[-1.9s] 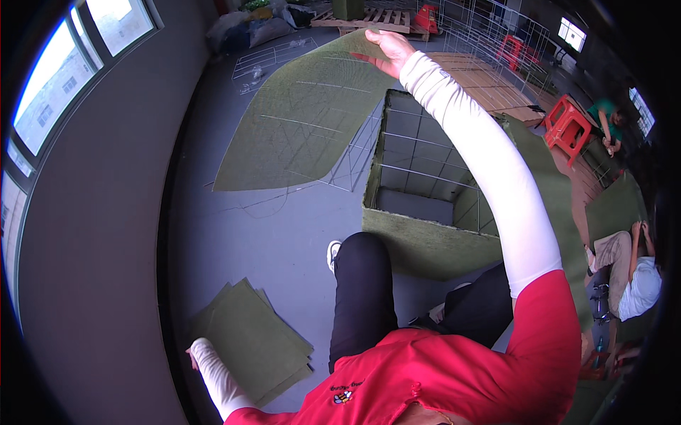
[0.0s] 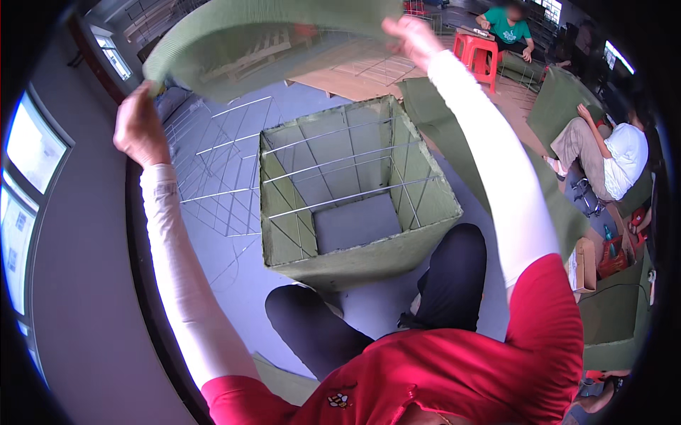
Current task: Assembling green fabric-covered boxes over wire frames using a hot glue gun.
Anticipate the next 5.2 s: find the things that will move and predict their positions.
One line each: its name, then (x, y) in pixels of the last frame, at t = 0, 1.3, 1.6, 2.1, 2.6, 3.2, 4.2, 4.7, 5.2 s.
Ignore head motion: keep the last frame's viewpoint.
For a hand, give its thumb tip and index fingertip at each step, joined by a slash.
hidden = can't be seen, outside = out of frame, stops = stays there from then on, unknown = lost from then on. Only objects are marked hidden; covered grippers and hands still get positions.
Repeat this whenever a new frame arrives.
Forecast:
green mesh fabric sheet: (271, 45) (347, 160) (347, 161) (349, 162) (342, 169) (353, 170) (344, 169) (340, 174) (363, 174)
left hand: (178, 115)/(179, 108) (251, 243)/(255, 231) (231, 208)/(235, 206) (250, 158)/(251, 162) (199, 277)/(190, 276) (254, 223)/(254, 228) (250, 236)/(251, 244) (252, 243)/(254, 248) (249, 244)/(250, 250)
right hand: (384, 53)/(386, 56) (452, 155)/(451, 157) (452, 160)/(450, 163) (454, 161)/(451, 164) (446, 157)/(442, 161) (456, 168)/(453, 172) (457, 179)/(459, 185) (465, 173)/(466, 176) (466, 178)/(464, 179)

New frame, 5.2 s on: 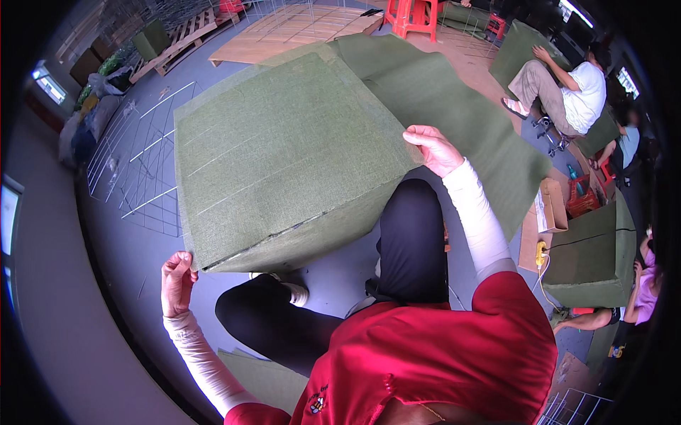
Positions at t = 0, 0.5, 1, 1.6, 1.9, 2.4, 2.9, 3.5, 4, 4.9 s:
green mesh fabric sheet: (285, 152) (281, 149) (275, 149) (265, 153) (266, 155) (281, 145) (278, 159) (264, 158) (274, 160) (269, 151)
left hand: (186, 254)/(189, 259) (188, 253)/(192, 257) (183, 249)/(185, 252) (189, 258)/(192, 259) (185, 253)/(188, 253) (180, 252)/(182, 251) (191, 260)/(191, 259) (200, 262)/(204, 264) (194, 266)/(199, 276) (199, 264)/(202, 271)
right hand: (409, 134)/(407, 136) (410, 136)/(409, 139) (414, 130)/(413, 131) (416, 131)/(412, 134) (417, 119)/(409, 119) (429, 120)/(423, 119) (416, 136)/(411, 136) (421, 128)/(415, 130) (414, 129)/(404, 133) (412, 138)/(409, 140)

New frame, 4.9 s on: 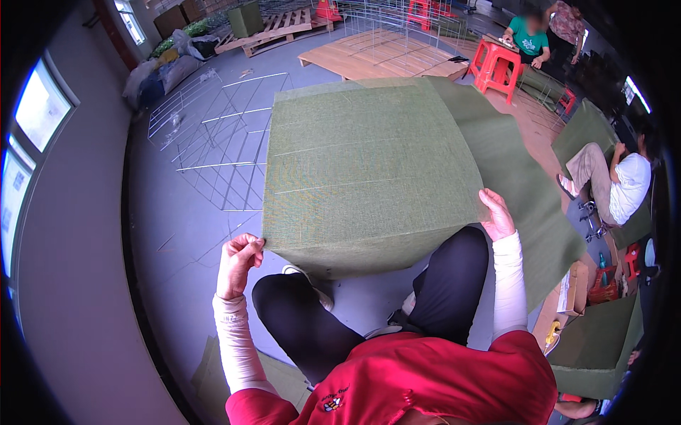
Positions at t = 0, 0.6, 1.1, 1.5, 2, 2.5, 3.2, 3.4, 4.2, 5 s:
green mesh fabric sheet: (364, 163) (365, 165) (364, 164) (365, 164) (371, 171) (380, 179) (367, 168) (365, 169) (369, 177) (370, 174)
left hand: (260, 241)/(259, 248) (261, 224)/(260, 236) (264, 197)/(265, 207) (263, 196)/(266, 208) (263, 204)/(257, 214) (257, 202)/(255, 212) (255, 132)/(257, 141) (266, 113)/(265, 121) (276, 102)/(274, 103) (256, 106)/(254, 110)
right hand: (482, 192)/(479, 192) (480, 186)/(476, 187) (479, 181)/(476, 184) (478, 182)/(475, 185) (478, 178)/(472, 179) (475, 179)/(474, 183) (455, 114)/(452, 125) (440, 107)/(440, 112) (443, 109)/(441, 112) (443, 110)/(441, 120)

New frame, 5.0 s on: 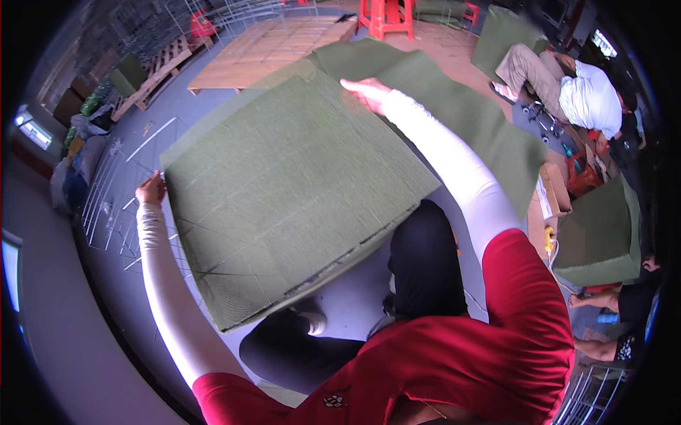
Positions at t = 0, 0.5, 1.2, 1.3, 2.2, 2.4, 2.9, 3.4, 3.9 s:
green mesh fabric sheet: (289, 189) (289, 196) (266, 204) (266, 200) (261, 198) (261, 205) (262, 214) (273, 204) (291, 201)
left hand: (153, 178)/(154, 183) (188, 308)/(200, 322) (219, 305)/(206, 296) (243, 317)/(222, 297) (224, 318)/(223, 314) (226, 331)/(225, 321) (229, 339)/(225, 330) (220, 324)/(226, 325) (216, 327)/(222, 340)
right hand: (333, 86)/(337, 96) (409, 162)/(410, 170) (414, 140)/(416, 145) (412, 134)/(416, 141) (411, 130)/(410, 141) (414, 146)/(411, 150) (417, 160)/(414, 160) (424, 159)/(420, 156) (414, 172)/(410, 175)

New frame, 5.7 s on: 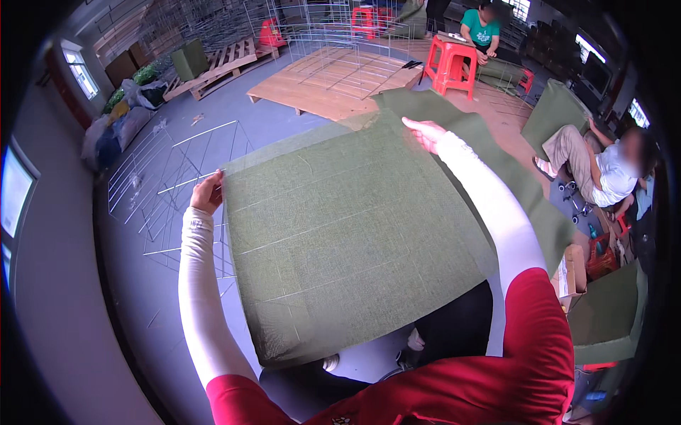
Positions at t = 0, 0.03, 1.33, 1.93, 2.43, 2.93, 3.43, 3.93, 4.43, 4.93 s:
left hand: (220, 168)/(224, 170) (221, 165)/(224, 167) (228, 197)/(224, 184) (242, 299)/(237, 271) (294, 355)/(289, 331) (290, 346)/(292, 331) (350, 340)/(344, 319) (405, 325)/(408, 310) (378, 345)/(379, 343) (353, 360)/(353, 359)
right hand: (405, 118)/(408, 126) (405, 116)/(407, 123) (418, 143)/(415, 119) (463, 261)/(450, 219) (464, 284)/(455, 260) (452, 293)/(445, 272) (470, 287)/(475, 262) (505, 281)/(512, 267) (470, 329)/(468, 335) (445, 307)/(448, 318)

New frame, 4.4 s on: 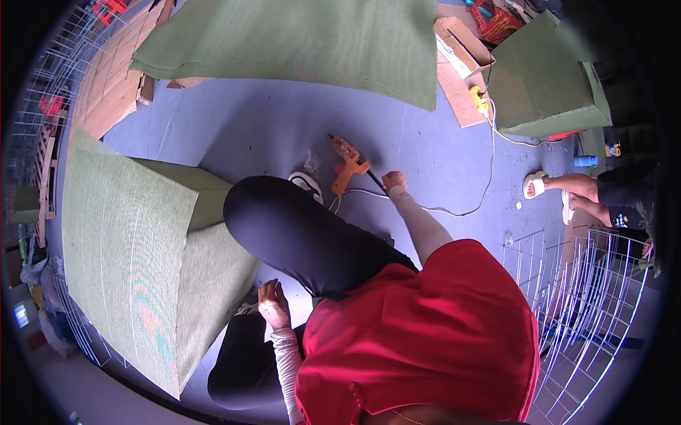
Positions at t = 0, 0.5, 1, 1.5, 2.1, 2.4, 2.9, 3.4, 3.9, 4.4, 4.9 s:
green mesh fabric sheet: (122, 250) (122, 250) (122, 250) (122, 250) (122, 250) (122, 250) (122, 250) (122, 250) (129, 266) (126, 261) (125, 252)
orange hot glue gun: (349, 161) (345, 161) (390, 92) (451, 135) (358, 238) (319, 239) (317, 230) (359, 210) (285, 302) (284, 281) (284, 267)
left hand: (277, 285)/(276, 283) (290, 297)/(289, 297) (279, 274)/(277, 272) (249, 296)/(249, 295) (265, 301)/(264, 305) (295, 301)/(280, 320) (353, 300)/(334, 306) (321, 302)/(314, 305) (190, 276)/(164, 259) (192, 223)/(162, 181) (170, 203)/(173, 183)
right hand: (377, 173)/(381, 180) (331, 175)/(345, 180) (387, 112)/(376, 101) (416, 149)/(386, 109) (352, 208)/(326, 187) (345, 211)/(318, 195) (355, 217)/(319, 180) (384, 211)/(357, 184) (329, 252)/(298, 232) (328, 245)/(297, 218) (335, 240)/(302, 211)

